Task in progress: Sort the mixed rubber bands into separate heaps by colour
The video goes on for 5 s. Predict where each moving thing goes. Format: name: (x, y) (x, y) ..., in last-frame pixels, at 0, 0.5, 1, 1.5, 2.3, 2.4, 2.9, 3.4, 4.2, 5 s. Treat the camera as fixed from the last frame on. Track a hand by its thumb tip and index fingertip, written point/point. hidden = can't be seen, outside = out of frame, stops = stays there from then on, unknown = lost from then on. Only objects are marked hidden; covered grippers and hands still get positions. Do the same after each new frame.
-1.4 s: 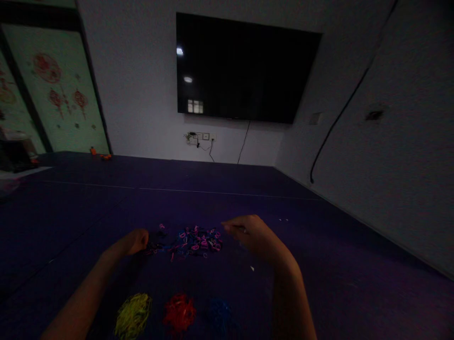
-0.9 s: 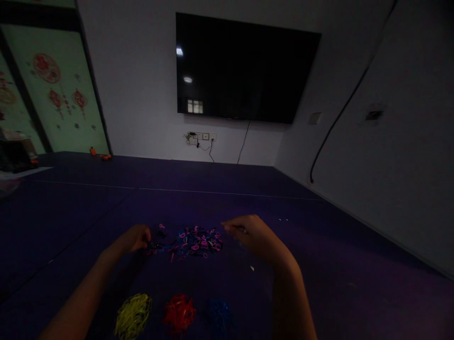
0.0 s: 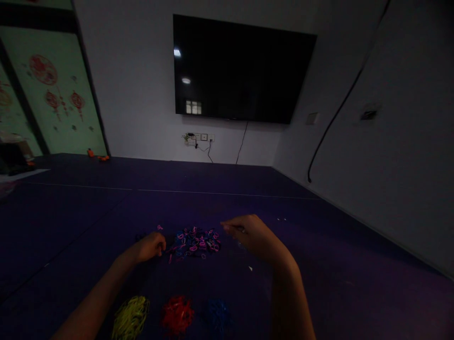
blue rubber band: hidden hidden hidden hidden (171, 254) (170, 254) (217, 305) hidden hidden hidden
left hand: (157, 252)/(163, 255) (162, 248)/(165, 251) (162, 248)/(167, 248) (161, 250)/(166, 249) (164, 247)/(171, 246) (162, 247)/(170, 246) (210, 301)/(214, 312) (212, 294)/(213, 303) (177, 249)/(179, 256) (170, 240)/(174, 244)

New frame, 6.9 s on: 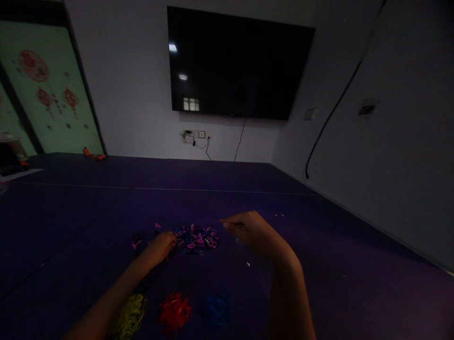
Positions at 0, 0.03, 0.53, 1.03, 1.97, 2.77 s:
blue rubber band: hidden hidden (174, 240) (200, 266) hidden hidden
left hand: (173, 243)/(175, 251) (173, 243)/(175, 251) (170, 240)/(173, 246) (198, 266)/(197, 271) unknown

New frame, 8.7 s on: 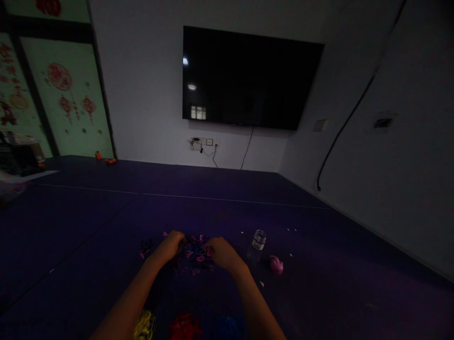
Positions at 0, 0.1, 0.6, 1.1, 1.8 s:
blue rubber band: (184, 241) (183, 240) (212, 290) (229, 326) hidden
left hand: (179, 247)/(186, 248) (178, 247)/(185, 247) (206, 287)/(215, 291) (217, 317)/(235, 335) (178, 251)/(179, 255)

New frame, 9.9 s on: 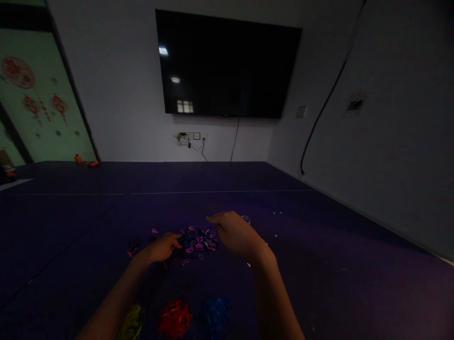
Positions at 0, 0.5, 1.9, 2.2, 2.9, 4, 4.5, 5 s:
blue rubber band: hidden hidden (181, 245) (188, 258) (216, 304) (216, 325) hidden hidden
right hand: (219, 226)/(201, 222) (220, 227)/(202, 222) (221, 227)/(203, 222) (223, 226)/(205, 220) (228, 223)/(210, 217) stops

